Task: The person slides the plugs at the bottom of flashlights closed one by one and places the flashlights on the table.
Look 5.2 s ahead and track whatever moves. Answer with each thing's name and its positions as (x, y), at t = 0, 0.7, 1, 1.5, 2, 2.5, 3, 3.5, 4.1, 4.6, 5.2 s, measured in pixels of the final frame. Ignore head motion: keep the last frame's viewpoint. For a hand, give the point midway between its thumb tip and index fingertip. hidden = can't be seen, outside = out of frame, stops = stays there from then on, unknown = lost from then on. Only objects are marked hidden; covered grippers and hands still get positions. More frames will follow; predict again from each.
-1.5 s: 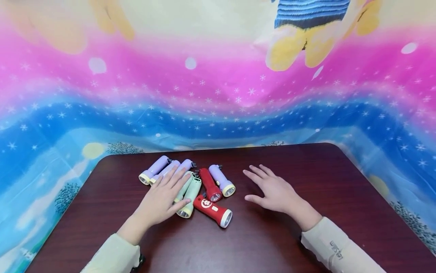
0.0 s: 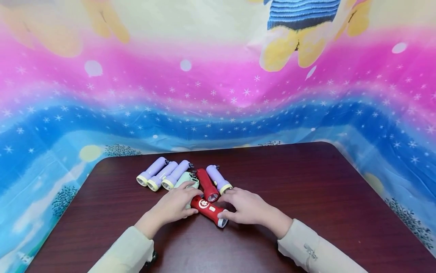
red flashlight with white rim and emblem: (209, 211) (210, 210) (210, 211) (213, 209) (220, 205) (227, 193) (224, 187) (222, 183) (222, 179) (221, 180) (220, 182)
left hand: (202, 203) (202, 205) (202, 203) (206, 200) (215, 192) (221, 179) (221, 169) (222, 165) (222, 162) (224, 163) (223, 166)
right hand: (220, 211) (217, 213) (215, 212) (217, 210) (224, 204) (229, 193) (227, 186) (226, 182) (225, 179) (225, 180) (224, 183)

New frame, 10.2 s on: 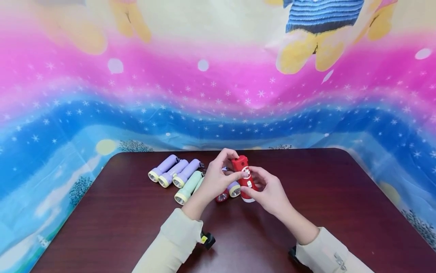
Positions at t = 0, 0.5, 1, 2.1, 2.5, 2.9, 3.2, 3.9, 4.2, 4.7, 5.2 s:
red flashlight with white rim and emblem: (245, 179) (259, 182) (275, 182) (310, 191) (314, 200) (316, 205) (314, 204) (317, 206) stops
left hand: (245, 166) (257, 170) (274, 168) (309, 179) (311, 186) (312, 191) (309, 191) (311, 192) (311, 193) (310, 194) (298, 189)
right hand: (246, 179) (260, 183) (278, 183) (315, 190) (319, 199) (322, 204) (318, 203) (322, 202) (322, 202) (325, 203) (321, 200)

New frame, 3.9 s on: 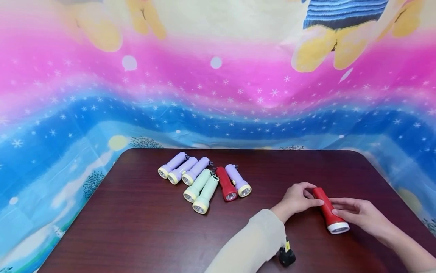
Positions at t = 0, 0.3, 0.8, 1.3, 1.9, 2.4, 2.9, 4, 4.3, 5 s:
purple flashlight with yellow rim: (238, 180) (238, 180) (238, 180) (238, 180) (238, 180) (238, 180) (243, 182) (248, 185) (250, 185) (249, 182)
left hand: (324, 196) (324, 196) (323, 198) (310, 192) (286, 177) (244, 161) (243, 166) (249, 175) (252, 175) (254, 171)

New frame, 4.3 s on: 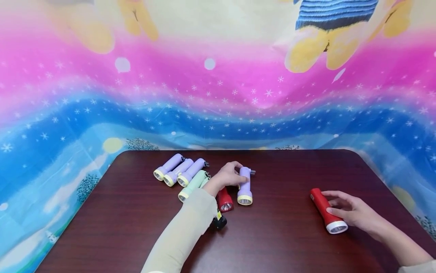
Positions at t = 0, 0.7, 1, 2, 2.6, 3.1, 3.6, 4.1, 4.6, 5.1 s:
purple flashlight with yellow rim: (245, 186) (244, 182) (245, 183) (238, 184) (235, 185) (236, 188) (238, 189) (240, 191) (242, 192) (243, 190)
left hand: (248, 175) (249, 171) (250, 171) (242, 170) (237, 173) (238, 175) (240, 175) (242, 177) (244, 178) (245, 177)
right hand: (328, 203) (329, 203) (329, 203) (329, 203) (328, 189) (304, 182) (279, 177) (261, 179) (254, 180) (252, 180)

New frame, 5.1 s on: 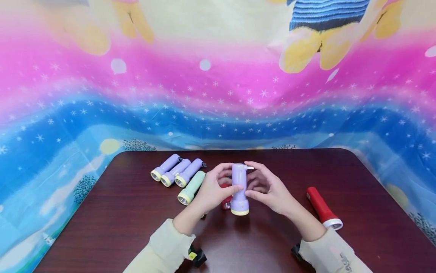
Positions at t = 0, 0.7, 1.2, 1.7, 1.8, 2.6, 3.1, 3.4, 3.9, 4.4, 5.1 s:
purple flashlight with yellow rim: (239, 189) (241, 187) (241, 189) (240, 189) (240, 189) (239, 190) (239, 192) (239, 193) (240, 196) (239, 199) (243, 197)
right hand: (248, 179) (247, 178) (248, 179) (247, 180) (246, 180) (243, 181) (242, 182) (242, 182) (244, 184) (241, 187) (248, 185)

